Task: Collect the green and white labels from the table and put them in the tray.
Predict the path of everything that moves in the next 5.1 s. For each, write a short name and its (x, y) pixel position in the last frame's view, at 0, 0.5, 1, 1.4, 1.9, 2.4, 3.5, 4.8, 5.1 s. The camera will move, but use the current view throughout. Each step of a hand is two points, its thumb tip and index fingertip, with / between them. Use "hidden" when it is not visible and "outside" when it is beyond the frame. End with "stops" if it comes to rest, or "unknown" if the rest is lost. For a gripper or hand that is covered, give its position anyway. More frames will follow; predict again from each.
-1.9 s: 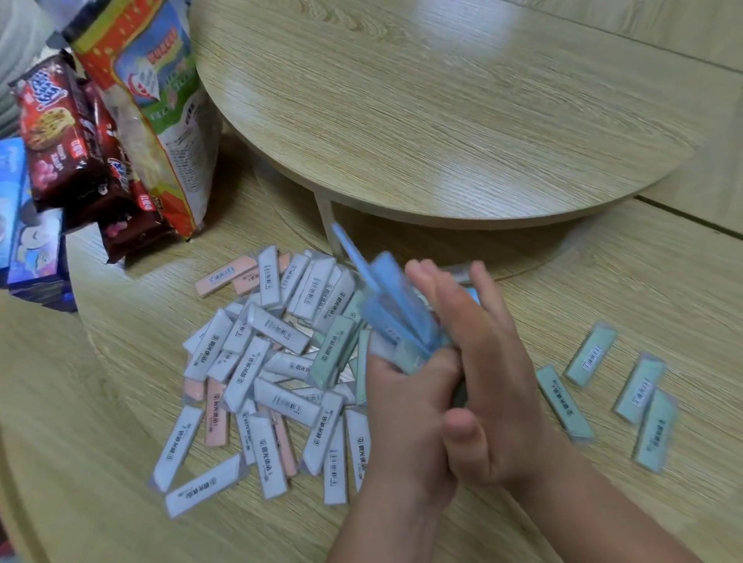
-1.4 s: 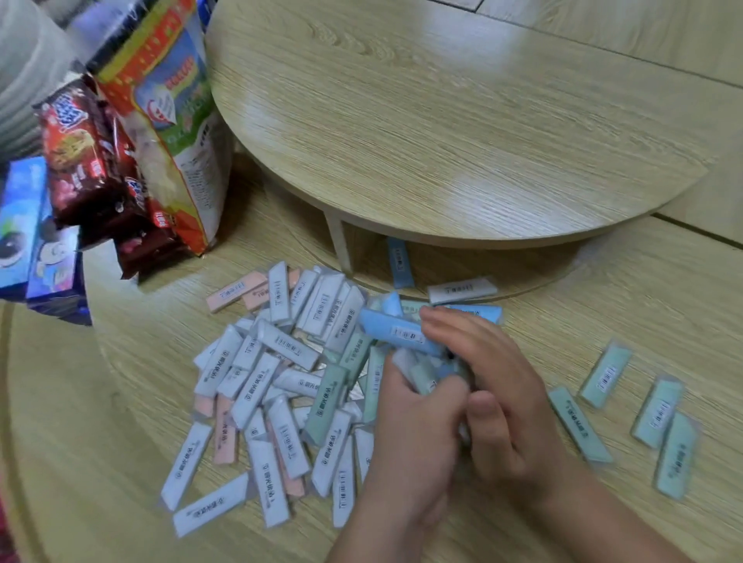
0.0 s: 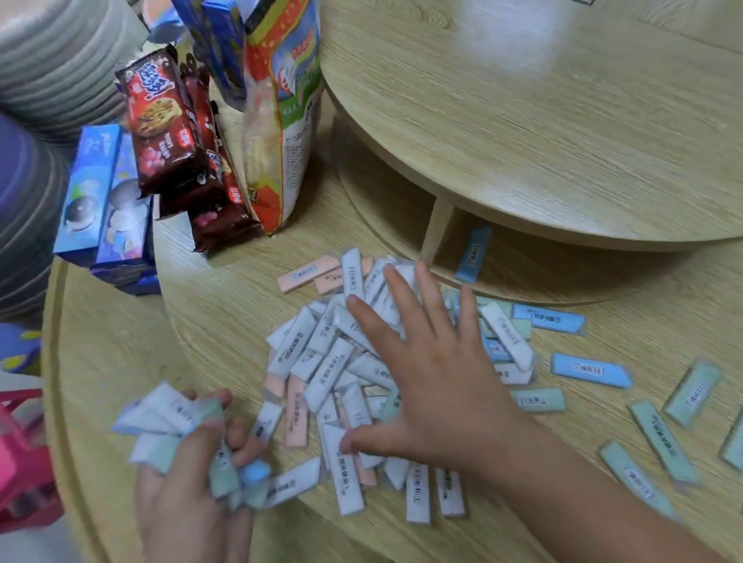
bunch of blue, white and green labels: (192, 441) (245, 407) (255, 397) (272, 385) (303, 372) (315, 359) (309, 343) outside outside
bunch of green and white labels: (418, 342) (401, 332) (402, 339) (417, 345) (425, 346) (424, 355) (416, 341) outside hidden
left hand: (227, 436)/(224, 428) (285, 394)/(255, 358) (306, 385)/(300, 361) (300, 379)/(310, 354) (335, 368)/(328, 345) (354, 350)/(342, 334) (343, 330)/(342, 307) outside outside
right hand: (335, 444)/(353, 296) (453, 402)/(339, 299) (446, 401)/(339, 321) (453, 406)/(365, 341) (457, 397)/(384, 343) (443, 390)/(387, 340) (420, 357)/(375, 320) outside unknown

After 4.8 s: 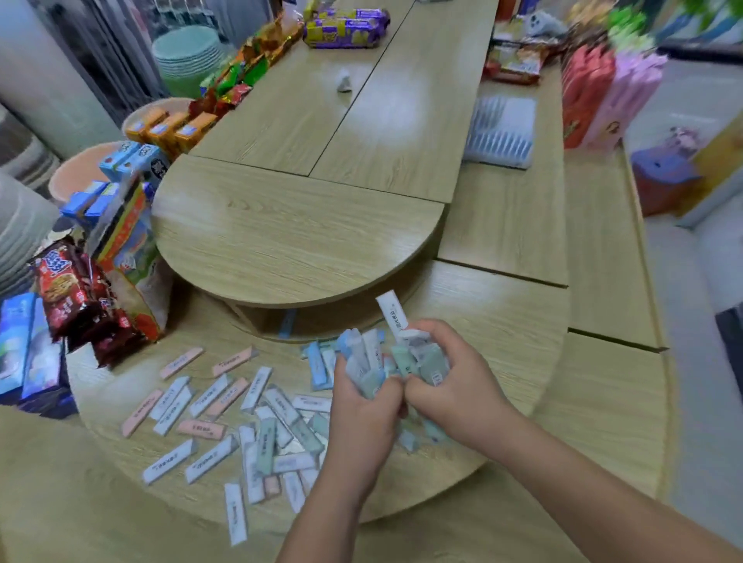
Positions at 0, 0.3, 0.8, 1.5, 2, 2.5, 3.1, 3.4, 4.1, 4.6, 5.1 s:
bunch of blue, white and green labels: (362, 360) (536, 387) outside outside outside (605, 132) (497, 187) (485, 189) (499, 190) hidden hidden
bunch of green and white labels: (416, 352) (622, 384) outside outside outside (617, 108) (502, 163) (488, 174) (491, 172) hidden hidden
white label: hidden hidden hidden hidden hidden hidden hidden hidden (496, 194) (487, 217) (500, 199)
green label: hidden hidden hidden hidden hidden hidden hidden hidden hidden (483, 190) (510, 154)
left hand: (401, 381)/(391, 356) (578, 414)/(565, 386) outside outside outside (622, 125)/(606, 131) (501, 181)/(492, 181) (493, 189)/(470, 192) (502, 197)/(485, 189) (496, 215)/(490, 227) (501, 202)/(500, 199)
right hand: (409, 384)/(400, 338) (606, 422)/(603, 360) outside outside outside (627, 121)/(608, 109) (508, 174)/(492, 160) (494, 179)/(469, 166) (502, 180)/(478, 167) (504, 194)/(486, 196) (510, 158)/(507, 158)

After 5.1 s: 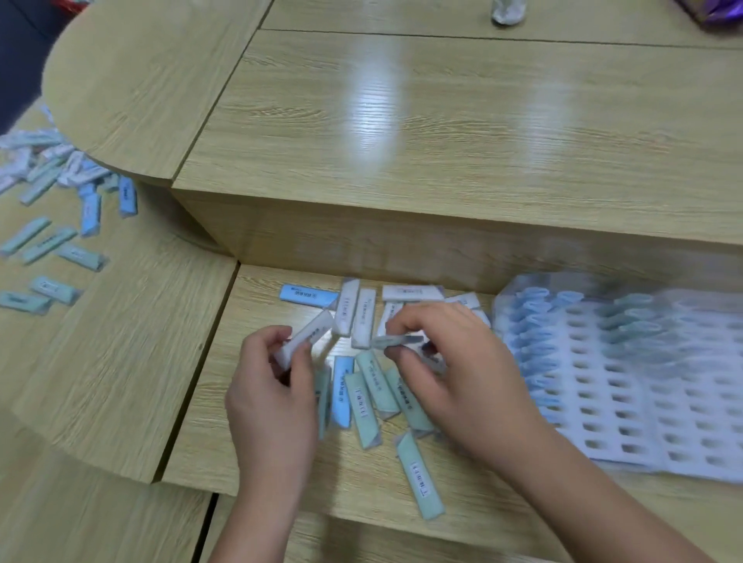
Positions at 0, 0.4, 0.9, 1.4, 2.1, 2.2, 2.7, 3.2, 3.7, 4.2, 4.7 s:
white label: (304, 339) (501, 338) (623, 336) (624, 349) outside outside (733, 379) (729, 389) (723, 384) (703, 391) (707, 386)
green label: (397, 341) (675, 370) (714, 372) (654, 359) (648, 356) stops
left hand: (301, 343)/(293, 334) (489, 318)/(495, 303) (621, 327)/(628, 315) (627, 340)/(627, 323) outside outside (693, 424)/(699, 399) (707, 446)/(702, 432) (679, 446)/(696, 437) (684, 444)/(693, 437) (441, 479)/(432, 450)
right hand: (396, 348)/(390, 340) (667, 359)/(682, 309) (742, 383)/(717, 345) (684, 358)/(678, 354) outside outside (741, 391)/outside outside outside (742, 405)/(723, 385) (497, 487)/(488, 453)

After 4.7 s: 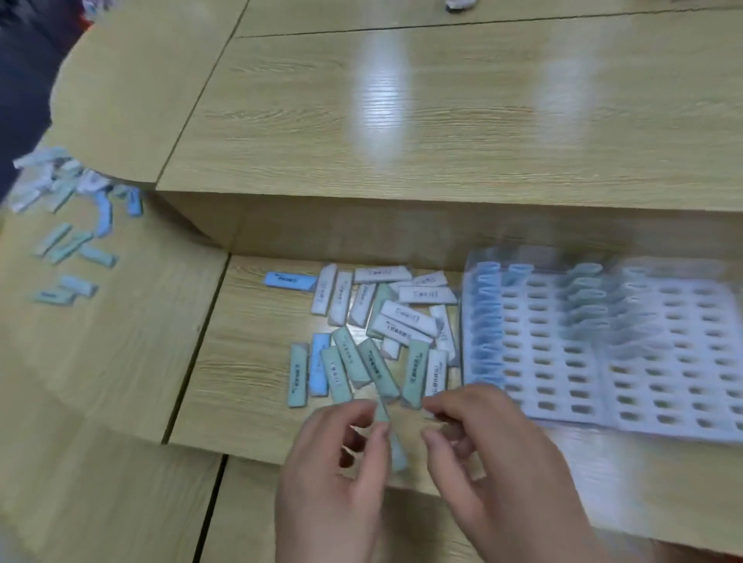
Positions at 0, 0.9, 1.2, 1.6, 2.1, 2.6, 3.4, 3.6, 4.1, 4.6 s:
green label: (298, 375) (310, 356) (486, 333) (583, 322) (604, 332) (608, 345) hidden hidden hidden hidden
green label: (392, 443) (428, 402) (603, 379) (612, 337) (605, 327) (594, 329) stops
blue label: (319, 363) (319, 363) (319, 363) (319, 363) (319, 363) (319, 363) (320, 350) (321, 350) (322, 336) (348, 310)
white label: (410, 318) (410, 318) (410, 318) (410, 318) (410, 318) (410, 318) (400, 313) (402, 314) (385, 312) (496, 297)
left hand: (385, 431)/(379, 406) (324, 362)/(327, 330) (499, 345)/(494, 336) (584, 334)/(592, 339) (595, 345)/(610, 337) (537, 327)/(550, 305) (332, 342)/(307, 318) (335, 338)/(312, 325) (330, 326)/(324, 325) (341, 277)/(339, 260)
right hand: (429, 435)/(422, 406) (396, 421)/(416, 381) (604, 384)/(626, 370) (632, 343)/(625, 324) (636, 341)/(621, 312) (628, 345)/(613, 328) (406, 332)/(412, 315) (425, 352)/(430, 337) (395, 313)/(398, 311) (505, 316)/(516, 299)

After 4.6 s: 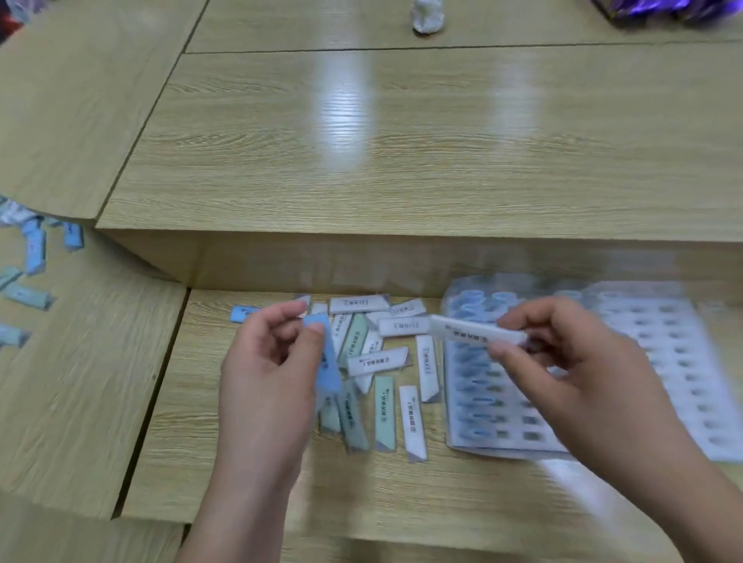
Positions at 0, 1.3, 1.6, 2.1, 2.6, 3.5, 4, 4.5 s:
blue label: (323, 354) (533, 304) (538, 314) (534, 323) (541, 334) (501, 303) (496, 309) (500, 311)
white label: (478, 333) (726, 334) (729, 366) (639, 381) (630, 373) stops
green label: (330, 413) (330, 413) (330, 413) (330, 413) (330, 413) (330, 413) (330, 413) (290, 416)
left hand: (313, 319)/(311, 302) (543, 313)/(564, 303) (546, 323)/(573, 311) (538, 332)/(563, 324) (550, 340)/(563, 340) (500, 349)/(492, 319) (494, 350)/(485, 319) (296, 428)/(277, 398)
right hand: (490, 355)/(501, 340) (733, 330)/outside outside (667, 396)/(650, 379) (648, 395)/(662, 383) (520, 304)/(520, 294) (512, 308)/(509, 305) (334, 414)/(338, 376)

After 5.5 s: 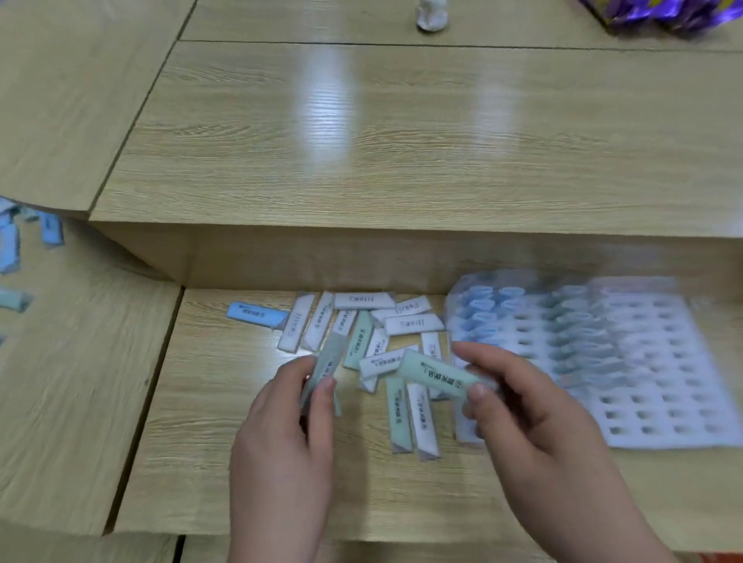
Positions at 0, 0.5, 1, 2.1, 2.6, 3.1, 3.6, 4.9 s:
green label: (324, 369) (566, 403) (586, 409) (579, 396) stops
green label: (446, 376) (647, 386) (585, 393) (577, 380) stops
green label: (330, 394) (330, 394) (330, 394) (322, 383) (309, 379) (551, 383) (580, 416) (544, 290)
green label: (398, 414) (398, 414) (398, 414) (392, 401) (369, 401) (648, 433) (595, 426) (591, 419)
left hand: (332, 384)/(334, 367) (569, 395)/(575, 373) (601, 415)/(594, 400) (343, 391)/(305, 385) (301, 386)/(302, 381) (537, 399)/(545, 373) (578, 414)/(577, 387) (536, 281)/(535, 283)
right hand: (463, 392)/(446, 359) (689, 385)/(720, 377) (630, 407)/(615, 380) (389, 502)/(401, 438) (367, 439)/(382, 425) (693, 436)/(681, 401) (638, 431)/(631, 419) (614, 430)/(607, 415)

